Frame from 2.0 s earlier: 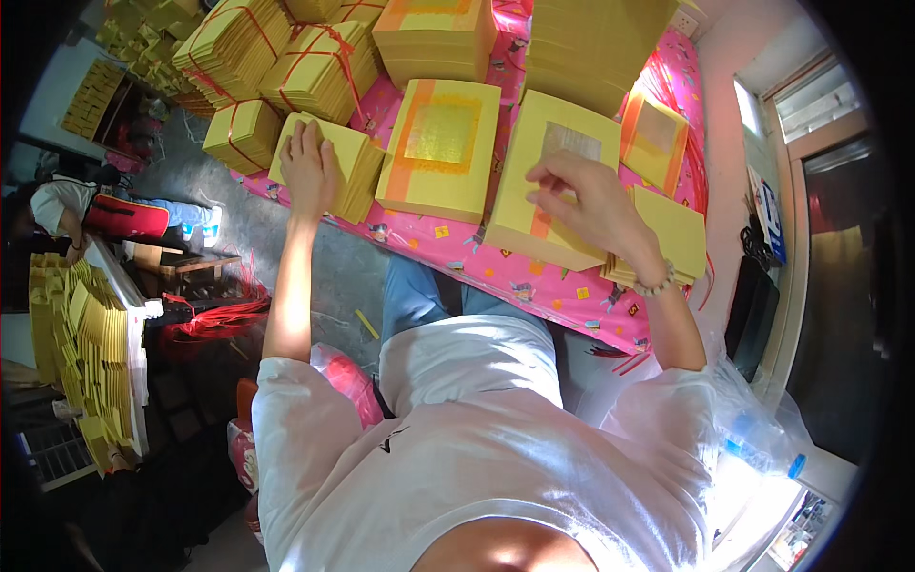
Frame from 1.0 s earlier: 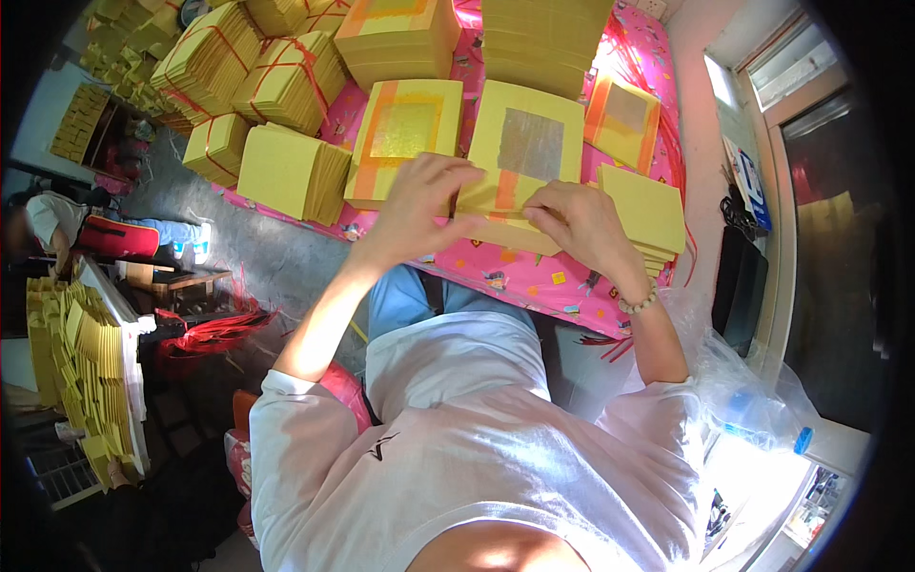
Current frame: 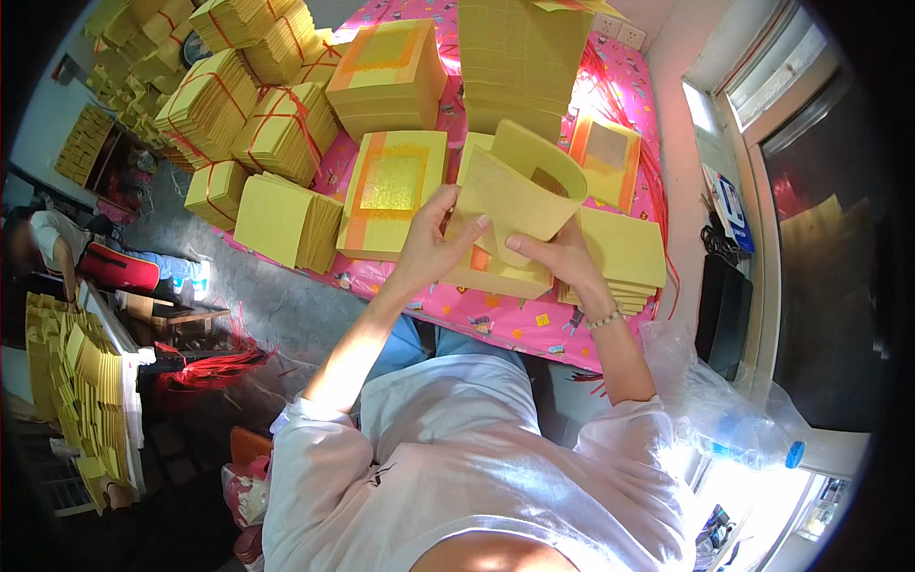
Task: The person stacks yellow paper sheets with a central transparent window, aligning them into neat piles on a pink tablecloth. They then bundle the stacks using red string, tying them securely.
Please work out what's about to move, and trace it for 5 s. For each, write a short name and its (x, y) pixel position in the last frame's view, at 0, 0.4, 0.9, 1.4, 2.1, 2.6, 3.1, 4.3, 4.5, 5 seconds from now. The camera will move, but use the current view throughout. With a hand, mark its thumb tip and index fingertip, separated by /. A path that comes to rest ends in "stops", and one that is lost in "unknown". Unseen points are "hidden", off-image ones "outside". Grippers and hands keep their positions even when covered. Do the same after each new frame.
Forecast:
yellow paper sheets with silver square: (520, 193) (514, 189) (506, 195) (504, 197) (505, 197) (508, 196) (509, 199) (489, 236) (491, 239) (505, 232)
left hand: (483, 220)/(478, 192) (493, 213)/(484, 167) (488, 183)/(496, 164) (490, 176)/(498, 165) (474, 203)/(476, 177) (475, 193)/(474, 174) (480, 195)/(485, 174) (460, 214)/(472, 196) (463, 214)/(474, 197) (479, 203)/(490, 188)
right hand: (509, 240)/(521, 187) (512, 217)/(520, 186) (520, 194)/(516, 177) (515, 196)/(513, 177) (509, 221)/(514, 187) (512, 203)/(511, 186) (513, 210)/(513, 190) (522, 221)/(515, 226) (517, 243)/(507, 241) (528, 255)/(521, 260)

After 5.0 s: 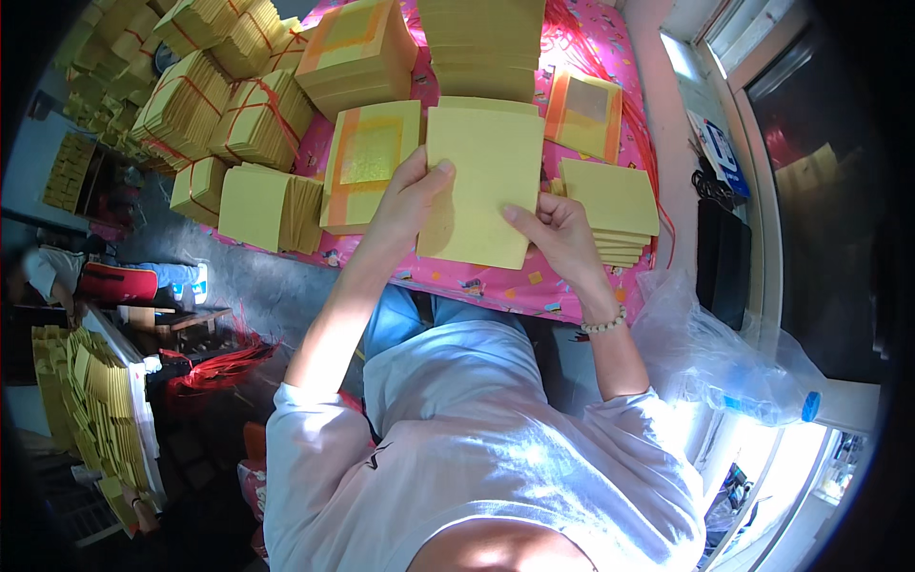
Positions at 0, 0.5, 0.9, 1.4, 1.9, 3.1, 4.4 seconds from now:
yellow paper sheets with silver square: (480, 186) (502, 165) (525, 154) (625, 181) (614, 207) (608, 180) (608, 180)
yellow paper sheets with silver square: (489, 114) (489, 114) (489, 114) (489, 114) (489, 114) (485, 165) (482, 160)
left hand: (452, 161)/(464, 146) (472, 143)/(480, 132) (491, 146)/(494, 136) (581, 165)/(594, 146) (576, 197)/(588, 182) (445, 237)/(460, 204) (446, 237)/(456, 205)
right hand: (509, 208)/(504, 215) (524, 218)/(516, 220) (540, 216)/(537, 231) (572, 236)/(565, 226) (580, 252)/(585, 237) (520, 247)/(524, 219) (516, 219)/(519, 219)

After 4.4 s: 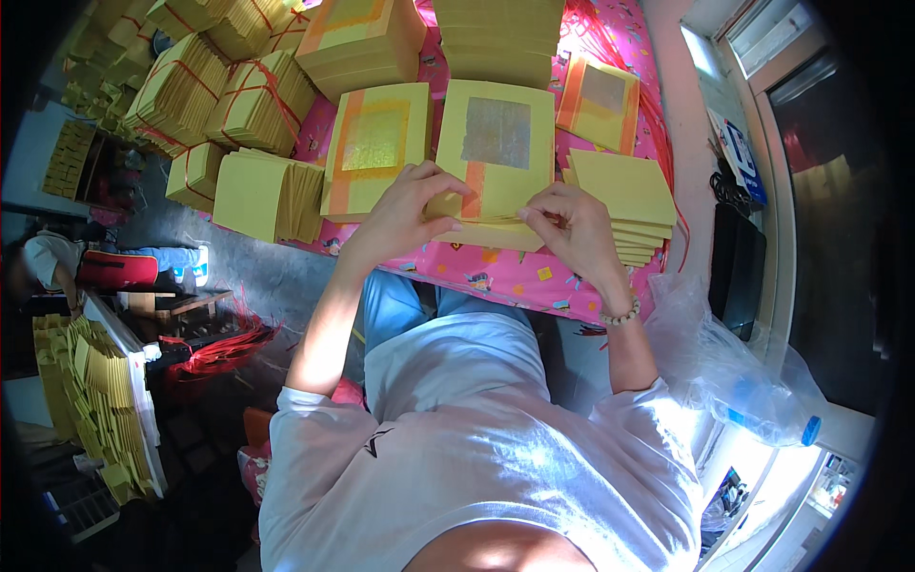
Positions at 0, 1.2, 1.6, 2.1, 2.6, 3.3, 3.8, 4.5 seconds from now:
yellow paper sheets with silver square: (495, 150) (530, 158) (517, 163) (509, 165) (514, 165) (527, 176) (518, 181) (516, 190)
left hand: (453, 230)/(465, 197) (499, 176)/(477, 126) (502, 173)/(498, 133) (490, 145)/(498, 133) (501, 143)/(508, 128) (493, 157)/(500, 140) (490, 151)/(499, 139) (489, 158)/(500, 148)
right hand: (528, 214)/(530, 213) (517, 199)/(530, 146) (519, 179)/(529, 150) (524, 157)/(528, 139) (524, 167)/(535, 135) (527, 189)/(550, 144) (558, 145)/(547, 135) (551, 185)/(540, 181)

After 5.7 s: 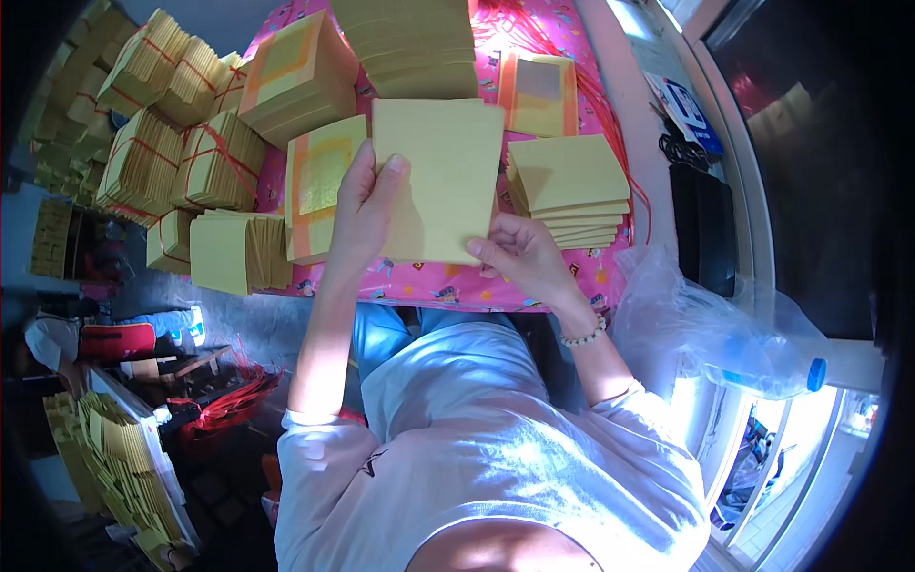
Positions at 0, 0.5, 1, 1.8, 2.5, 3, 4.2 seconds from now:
yellow paper sheets with silver square: (436, 179) (491, 190) (574, 166) (559, 192) (549, 173) (564, 163) (564, 163)
yellow paper sheets with silver square: (424, 127) (424, 127) (424, 127) (424, 127) (430, 172) (424, 164) (401, 193)
left hand: (401, 156)/(410, 140) (467, 161)/(473, 146) (537, 142)/(526, 119) (523, 174)/(525, 145) (428, 245)/(425, 226) (429, 218)/(428, 220) (372, 207)/(371, 169)
right hand: (472, 243)/(472, 246) (543, 186)/(542, 188) (605, 185)/(625, 181) (547, 214)/(571, 187) (553, 189)/(565, 170) (483, 211)/(483, 200) (432, 221)/(455, 124)

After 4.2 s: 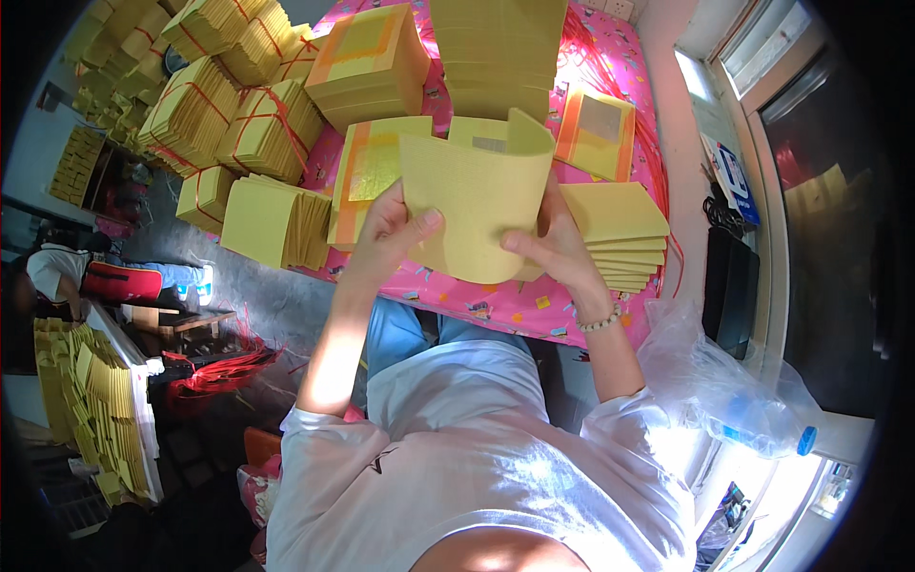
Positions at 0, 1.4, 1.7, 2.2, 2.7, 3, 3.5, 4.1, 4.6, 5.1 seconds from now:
yellow paper sheets with silver square: (476, 204) (518, 188) (518, 190) (526, 193) (517, 219) (498, 236) (497, 243) (501, 223) (556, 237) (621, 211)
left hand: (439, 211)/(443, 173) (505, 163)/(513, 152) (508, 163)/(515, 156) (504, 179)/(504, 148) (491, 197)/(491, 173) (478, 206)/(481, 182) (482, 213)/(487, 185) (483, 195)/(486, 171) (529, 231)/(528, 197) (591, 190)/(584, 161)
right hand: (493, 237)/(529, 148) (529, 181)/(527, 166) (531, 181)/(526, 170) (527, 206)/(540, 173) (544, 201)/(543, 185) (534, 211)/(532, 209) (519, 262)/(514, 264) (518, 284)/(518, 292) (610, 233)/(610, 226) (655, 230)/(673, 222)

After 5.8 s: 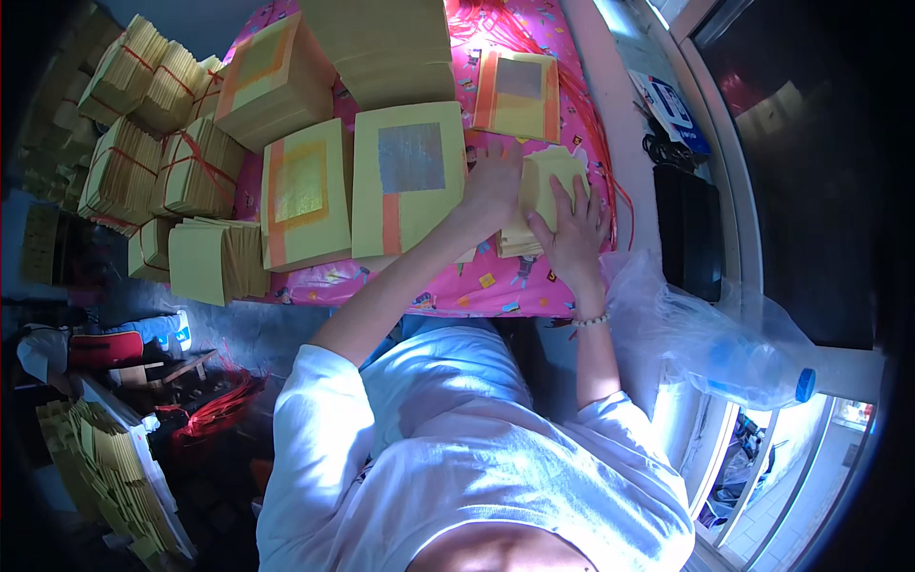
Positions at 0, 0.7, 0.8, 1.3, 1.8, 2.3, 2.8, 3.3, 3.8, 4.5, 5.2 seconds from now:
yellow paper sheets with silver square: (546, 193) (530, 170) stops
yellow paper sheets with silver square: (410, 176) (410, 176) (410, 176) (411, 177) (412, 177) (412, 173) (399, 172) (431, 177) (424, 176) (421, 170) (423, 169)
left hand: (508, 184)/(514, 155) (389, 260)/(392, 224) (385, 260)/(386, 225) (380, 260)/(380, 232) (382, 258)/(381, 228) (389, 253)/(385, 222) (360, 218)/(359, 180) (384, 203)/(353, 167) (398, 193)/(387, 152) (392, 163)/(402, 143) (395, 161)/(402, 143)
right hand: (533, 216)/(559, 182) (516, 188)/(525, 165) (483, 218)/(485, 191) (438, 245)/(443, 236) (438, 239)/(441, 233) (438, 233)/(441, 225) (414, 208)/(469, 134) (408, 221)/(411, 176) (419, 190)/(429, 151) (415, 165)/(423, 140) (417, 165)/(429, 133)

